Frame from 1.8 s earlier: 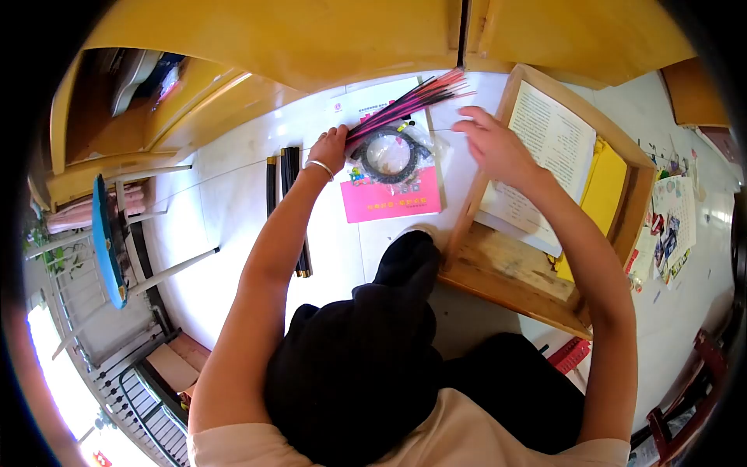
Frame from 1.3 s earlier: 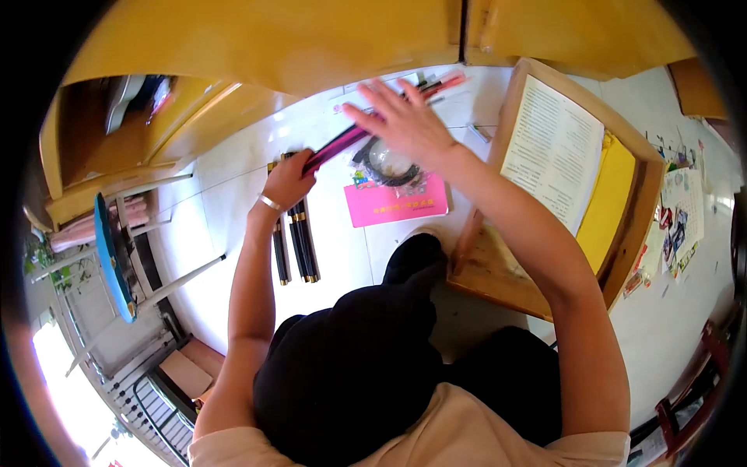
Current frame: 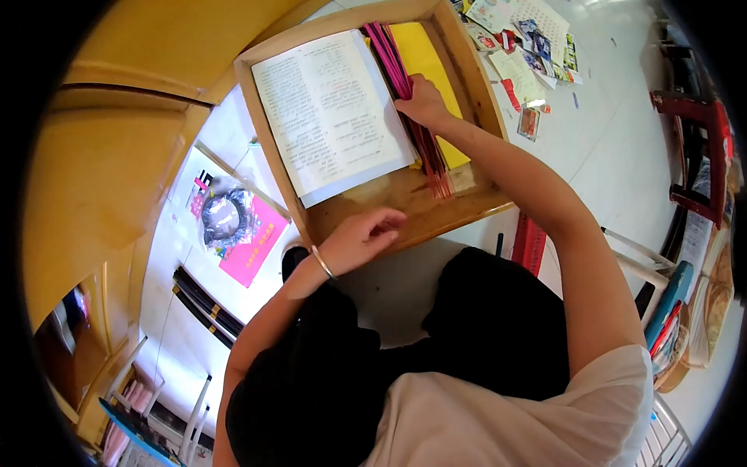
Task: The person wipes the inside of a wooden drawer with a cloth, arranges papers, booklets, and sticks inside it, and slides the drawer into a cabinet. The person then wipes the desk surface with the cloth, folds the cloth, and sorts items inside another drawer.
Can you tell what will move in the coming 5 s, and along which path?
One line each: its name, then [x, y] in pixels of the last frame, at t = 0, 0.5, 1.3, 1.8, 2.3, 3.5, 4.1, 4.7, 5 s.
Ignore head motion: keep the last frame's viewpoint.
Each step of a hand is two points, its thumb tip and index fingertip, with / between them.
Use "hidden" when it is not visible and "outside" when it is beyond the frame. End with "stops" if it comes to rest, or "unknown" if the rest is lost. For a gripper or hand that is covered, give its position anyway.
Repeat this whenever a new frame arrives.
bunch of black incense sticks with gold bands: [210, 313] [210, 313] [209, 314] [198, 317] [369, 107] [424, 86] stops
small lighter: [253, 142] [253, 142] [253, 142] [253, 142] [253, 142] hidden [253, 153] [344, 233] [345, 234]
left hand: [394, 237]/[400, 219] [195, 315]/[177, 332] [230, 319]/[213, 326] [217, 335]/[218, 319] [378, 158]/[354, 127] [233, 146]/[234, 132] [249, 163]/[246, 156] [219, 231]/[212, 225] [220, 240]/[194, 257]
right hand: [396, 102]/[409, 87] [411, 96]/[398, 68] [364, 116]/[339, 102] [339, 205]/[304, 194] [372, 127]/[381, 88] [416, 103]/[430, 57] [414, 111]/[417, 70] [350, 231]/[345, 222] [318, 248]/[322, 238]

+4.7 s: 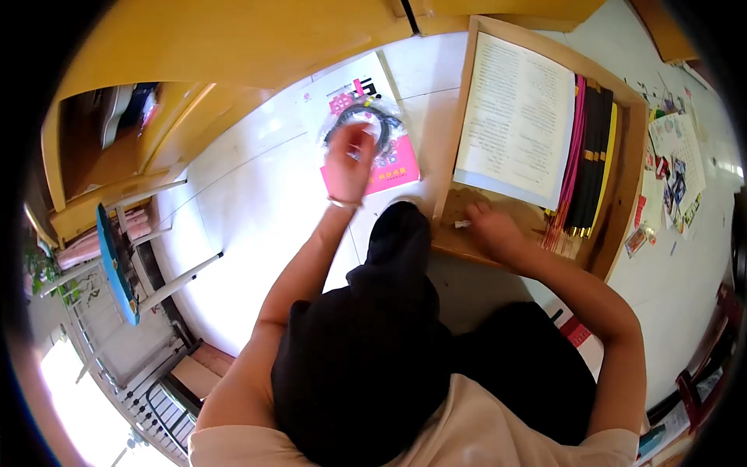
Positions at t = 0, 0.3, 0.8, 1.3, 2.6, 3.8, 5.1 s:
pink and white booklet: [364, 128] [362, 132] [355, 164] [520, 135] [522, 120] stops
coiled black cable in clear bag: [364, 131] [364, 131] [353, 139] [541, 133] [519, 103] stops
red pack of firecrackers: [577, 329] [577, 329] [577, 329] [577, 329] [573, 332] [580, 325] [623, 171]
left hand: [372, 141]/[368, 130] [342, 147]/[302, 144] [313, 164]/[326, 158] [488, 125]/[486, 104] [571, 332]/[582, 326] [575, 323]/[574, 311] [632, 129]/[615, 109]
right hand: [472, 226]/[473, 215] [455, 223]/[461, 217] [371, 124]/[394, 120] [564, 147]/[573, 121] [550, 344]/[582, 352] [564, 348]/[578, 339] [617, 217]/[634, 208]

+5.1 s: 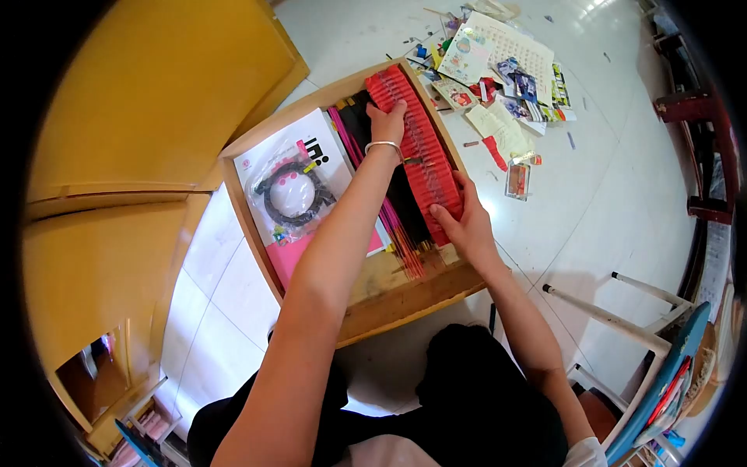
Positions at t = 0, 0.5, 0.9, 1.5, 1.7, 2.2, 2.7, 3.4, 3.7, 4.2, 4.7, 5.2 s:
thin dark blue strip: [493, 318] [493, 318] [493, 318] [493, 318] [493, 318] [493, 318] [493, 318] [518, 301] [349, 305] [357, 280] [342, 273] [342, 273]
left hand: [403, 101]/[383, 99] [409, 111]/[381, 95] [423, 103]/[421, 107] [427, 128]/[380, 110] [425, 143]/[386, 118] [432, 154]/[395, 119] [430, 253]/[438, 190] [430, 247]/[433, 193] [375, 251]/[397, 210] [320, 340]/[319, 332] [309, 294]/[325, 262] [314, 281]/[326, 239]
right hand: [435, 207]/[455, 176] [469, 232]/[480, 208] [419, 253]/[422, 221] [409, 268]/[426, 230] [412, 268]/[428, 235] [420, 249]/[418, 237] [505, 346]/[515, 335] [520, 321]/[529, 305] [387, 306]/[374, 297] [335, 313]/[326, 304] [334, 321]/[323, 307] [368, 247]/[360, 222]

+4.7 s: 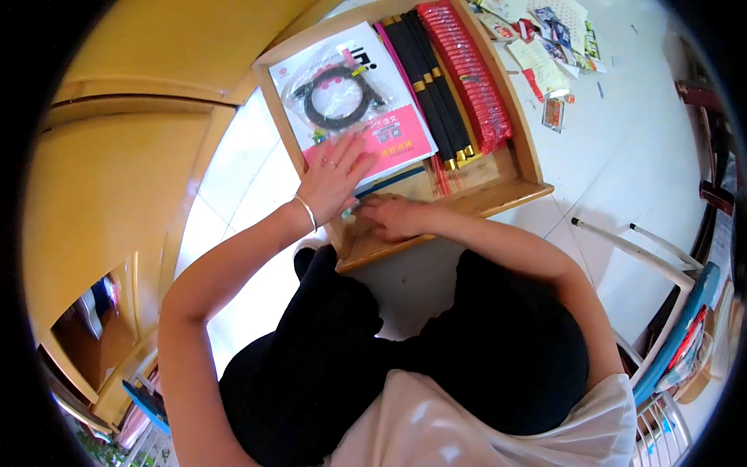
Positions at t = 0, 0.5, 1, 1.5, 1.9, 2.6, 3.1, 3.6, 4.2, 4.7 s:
small pale green notebook: [495, 26] [495, 26] [495, 26] [495, 26] [494, 23] [524, 98] [583, 135] [570, 151] [572, 151] [606, 106]
left hand: [352, 198]/[375, 160] [356, 186]/[373, 141] [288, 133]/[295, 140] [299, 144]/[296, 143] [297, 144]/[295, 143] [532, 87]/[509, 74] [583, 113]/[594, 120] [571, 131]/[586, 142] [573, 131]/[587, 142] [560, 114]/[571, 133]
right hand: [375, 231]/[362, 217] [419, 150]/[413, 123] [532, 199]/[541, 198] [496, 206]/[491, 223] [506, 41]/[501, 27] [560, 111]/[555, 109] [612, 135]/[602, 136] [607, 141]/[597, 141] [609, 145]/[601, 145] [643, 130]/[634, 126]

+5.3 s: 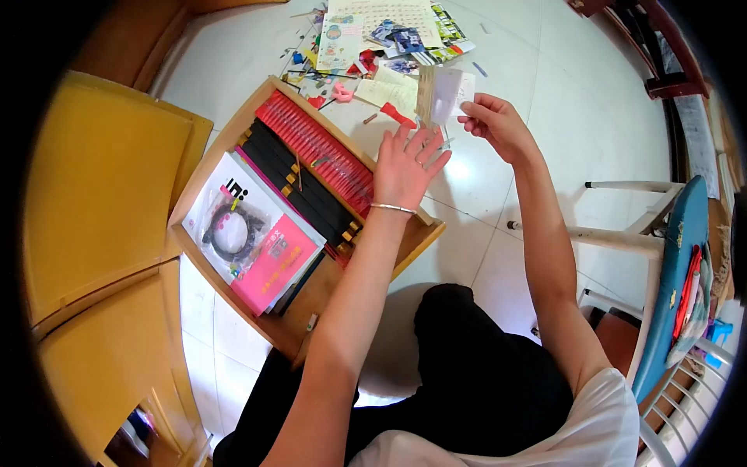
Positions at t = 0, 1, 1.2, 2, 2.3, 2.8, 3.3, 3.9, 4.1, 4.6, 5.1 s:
coiled black cable in clear bag: [231, 231] [231, 231] [231, 231] [231, 231] [231, 231] [231, 231] [231, 231] [231, 232] [234, 231] [241, 231] [246, 235]
small pale green notebook: [444, 96] [233, 234] [218, 269] [253, 283] [257, 286] [256, 282] [252, 274] [255, 282] [255, 280] [245, 285] [244, 280]
small clear plastic box: [433, 129] [433, 129] [433, 129] [433, 129] [433, 129] [433, 129] [435, 117] [450, 88] stops
left hand: [385, 130]/[414, 122] [228, 244]/[219, 238] [205, 274]/[201, 264] [278, 292]/[243, 267] [275, 296]/[243, 268] [272, 291]/[245, 266] [265, 282]/[243, 260] [228, 287]/[233, 290] [238, 298]/[244, 300] [223, 261]/[227, 263] [233, 267]/[237, 269]
right hand: [465, 104]/[461, 109] [295, 174]/[287, 171] [322, 82]/[312, 73] [398, 129]/[393, 119] [371, 133]/[363, 127] [354, 90]/[343, 72] [428, 143]/[426, 142] [376, 187]/[380, 167] [397, 210]/[402, 187] [372, 271]/[375, 264] [367, 277]/[367, 272]

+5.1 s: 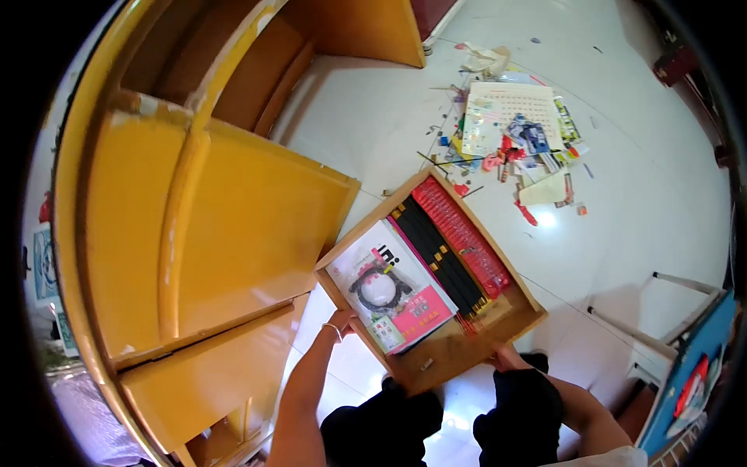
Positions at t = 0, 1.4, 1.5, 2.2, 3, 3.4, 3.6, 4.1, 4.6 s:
wooden drawer: [427, 280] [544, 263] [534, 211] [485, 149] [485, 138] [458, 152] [458, 154] [458, 162] [423, 117]
bundle of pink incense sticks: [425, 269] [586, 208] [565, 137] [480, 87] [473, 75] [444, 99] [448, 106] [435, 106] [406, 54]
bunch of black incense sticks with gold bands: [439, 257] [623, 179] [596, 111] [488, 56] [479, 43] [456, 66] [455, 72] [445, 70] [416, 26]
small lighter: [426, 364] [512, 455] [510, 417] [492, 281] [491, 267] [445, 282] [451, 297] [460, 289] [466, 215]
pink and white booklet: [391, 287] [482, 258] [462, 185] [421, 143] [414, 132] [383, 150] [383, 152] [384, 154] [348, 101]
coiled black cable in clear bag: [378, 288] [469, 258] [446, 166] [389, 122] [375, 105] [338, 121] [336, 128] [333, 126] [299, 64]
red pack of firecrackers: [462, 236] [671, 149] [642, 82] [506, 14] [495, 3] [482, 24] [484, 31] [477, 32] outside
small pale green notebook: [386, 333] [460, 418] [445, 338] [434, 220] [423, 192] [370, 198] [371, 204] [390, 193] [328, 81]
left hand: [358, 312]/[359, 313] [355, 347]/[355, 340] [338, 252]/[347, 261] [343, 191]/[341, 211] [330, 174]/[329, 198] [292, 187]/[295, 205] [290, 197]/[294, 214] [298, 205]/[300, 217] [239, 140]/[230, 145]
right hand: [485, 343]/[484, 338] [667, 402]/[654, 382] [680, 353]/[663, 334] [651, 182]/[631, 182] [649, 147]/[627, 156] [628, 168]/[605, 170] [634, 174]/[613, 177] [634, 157]/[611, 164] [560, 58]/[541, 73]

